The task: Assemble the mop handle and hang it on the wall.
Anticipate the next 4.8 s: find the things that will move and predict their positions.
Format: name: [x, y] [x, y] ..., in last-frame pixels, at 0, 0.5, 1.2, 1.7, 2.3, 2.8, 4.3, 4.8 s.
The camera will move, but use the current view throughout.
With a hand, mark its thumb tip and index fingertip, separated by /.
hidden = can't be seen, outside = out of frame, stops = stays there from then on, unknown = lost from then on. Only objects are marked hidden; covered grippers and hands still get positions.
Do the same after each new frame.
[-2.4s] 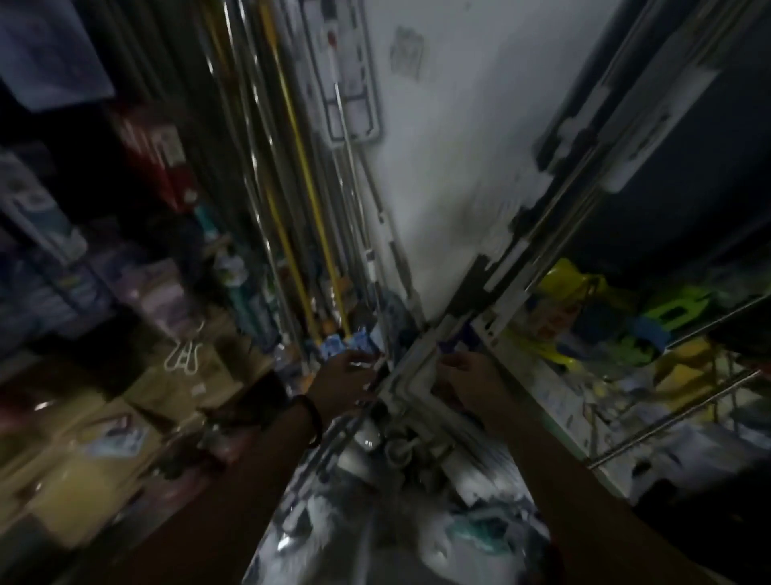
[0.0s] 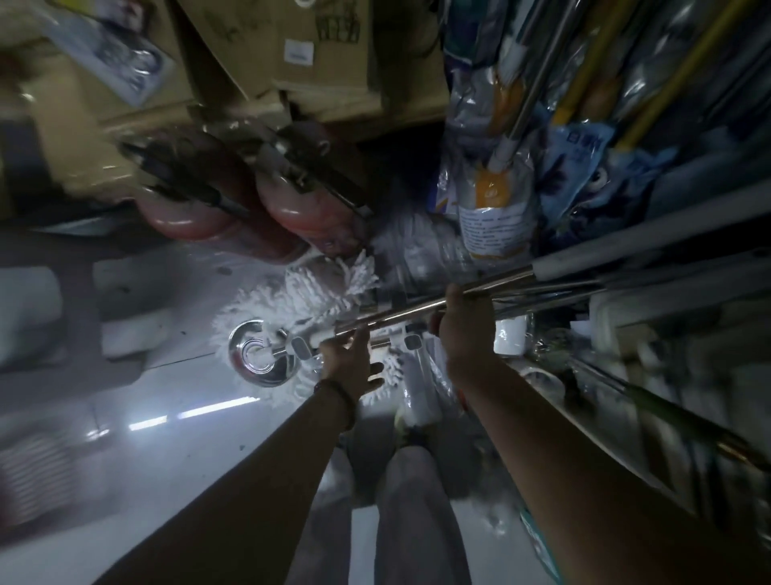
spin mop with steel pole and white grip: [482, 287] [577, 275] hidden hidden hidden hidden hidden hidden
left hand: [368, 323]/[366, 337] [395, 322]/[387, 313] unknown
right hand: [454, 284]/[442, 298] [572, 279]/[550, 293] unknown

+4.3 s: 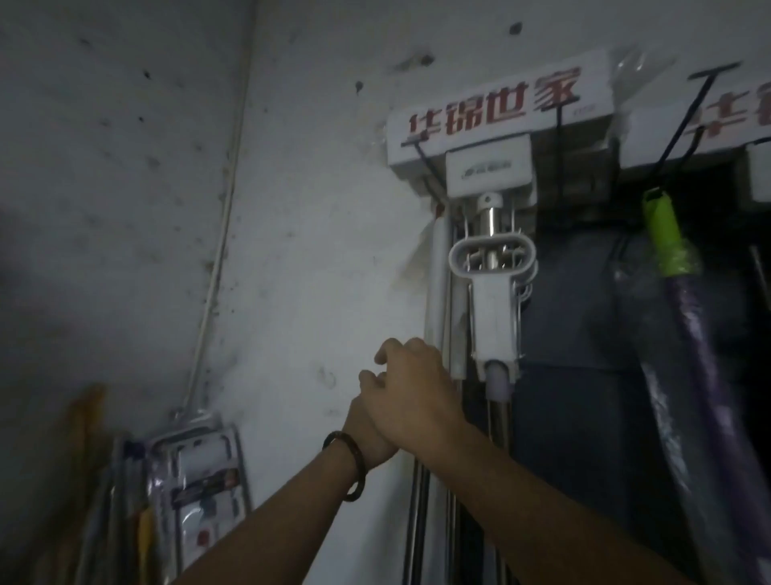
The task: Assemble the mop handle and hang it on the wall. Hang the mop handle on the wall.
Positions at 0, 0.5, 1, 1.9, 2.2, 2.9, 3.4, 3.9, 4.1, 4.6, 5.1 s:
spin mop with steel pole and white grip: hidden hidden hidden hidden hidden outside outside outside outside [325, 567] [377, 495]
right hand: [366, 367]/[377, 361] outside unknown

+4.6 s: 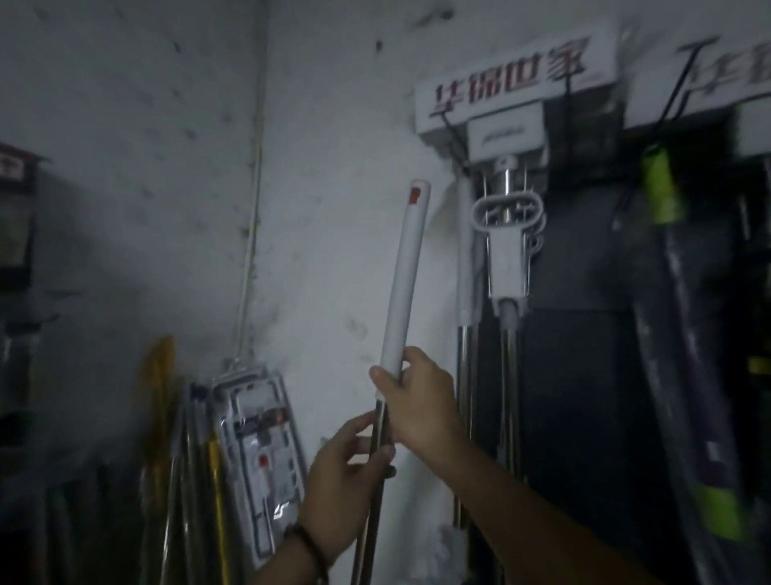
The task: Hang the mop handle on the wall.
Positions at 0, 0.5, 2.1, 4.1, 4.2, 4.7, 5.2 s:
spin mop with steel pole and white grip: [379, 440] [414, 394] [456, 366] stops
left hand: [390, 445]/[386, 411] [427, 367]/[413, 317] outside outside outside outside outside
right hand: [374, 367]/[386, 357] [412, 296]/[456, 236] outside outside outside outside outside

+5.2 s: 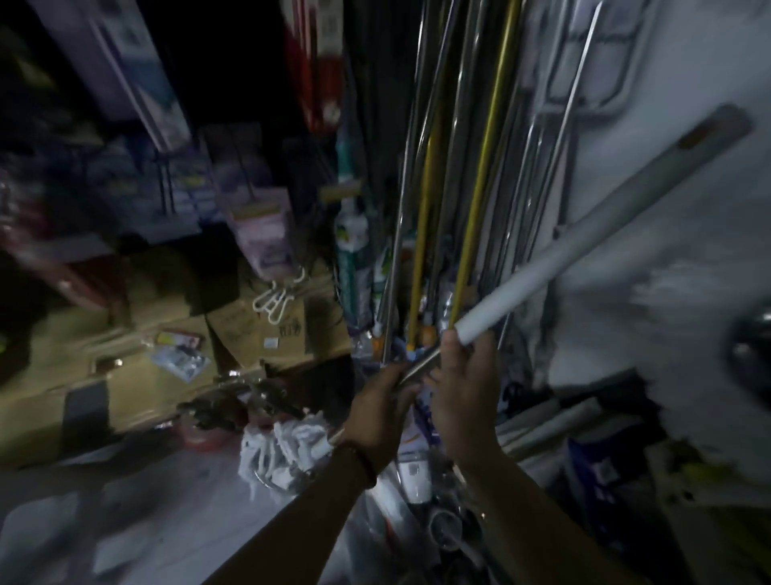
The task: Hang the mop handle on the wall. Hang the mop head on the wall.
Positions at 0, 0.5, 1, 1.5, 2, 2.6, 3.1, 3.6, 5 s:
spin mop with steel pole and white grip: [428, 359] [622, 255] hidden hidden hidden hidden hidden hidden hidden
left hand: [415, 383]/[418, 367] [675, 304]/[647, 318] unknown

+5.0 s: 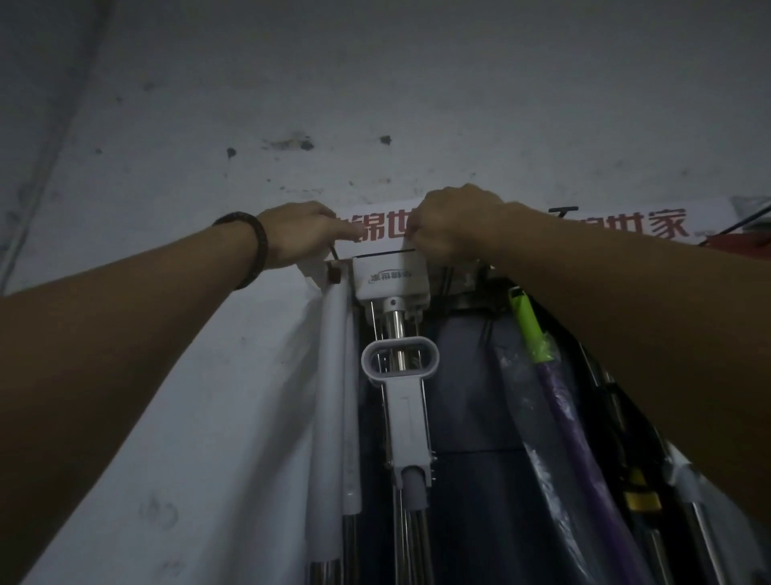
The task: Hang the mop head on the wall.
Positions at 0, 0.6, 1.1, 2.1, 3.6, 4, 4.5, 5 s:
spin mop with steel pole and white grip: [351, 543] [351, 543] [351, 543] [381, 556] [370, 548] [363, 543] [356, 551] [356, 551]
spin mop with steel pole and white grip: [323, 577] outside outside outside outside [359, 584] [361, 565] [363, 562]
left hand: [370, 222]/[345, 231] [347, 264]/[319, 260] [283, 334]/[290, 329] [334, 378]/[338, 345] [340, 369]/[333, 331] [325, 358]/[325, 344] [350, 392]/[334, 358] [340, 420]/[320, 391]
right hand: [410, 231]/[418, 236] [419, 255]/[419, 231] [368, 306]/[373, 300] [313, 316]/[343, 269] [319, 326]/[346, 281] [319, 329]/[346, 286] [336, 332]/[347, 310] [373, 385]/[389, 371]

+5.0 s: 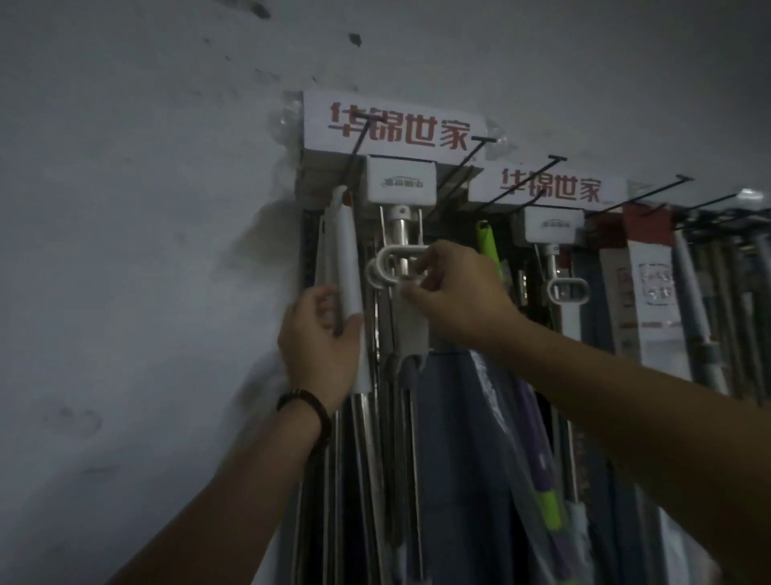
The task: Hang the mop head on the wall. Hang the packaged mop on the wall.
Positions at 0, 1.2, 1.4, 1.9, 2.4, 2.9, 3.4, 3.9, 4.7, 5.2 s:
plastic-wrapped purple mop with green tip: [541, 464] [556, 457] [551, 454] [531, 446] [528, 440] [549, 441] [530, 416] stops
sponge mop with white boxed head and loop lever: [570, 374] [570, 374] [570, 374] [570, 374] [570, 374] [570, 374] [593, 370] [574, 368] [547, 370] [548, 370]
left hand: [356, 313]/[334, 287] [557, 418]/[513, 328] [557, 409]/[520, 323] [523, 381]/[495, 324] [516, 382]/[486, 333] [541, 390]/[511, 344] [616, 350]/[581, 303] [591, 264]/[574, 201] [555, 246]/[548, 194] [549, 251]/[537, 215]
right hand: [403, 282]/[414, 271] [515, 351]/[502, 301] [517, 350]/[497, 307] [498, 329]/[485, 308] [504, 341]/[490, 319] [553, 342]/[539, 330] [625, 298]/[615, 267] [589, 238]/[585, 195] [561, 228]/[554, 208] [560, 229]/[557, 212]

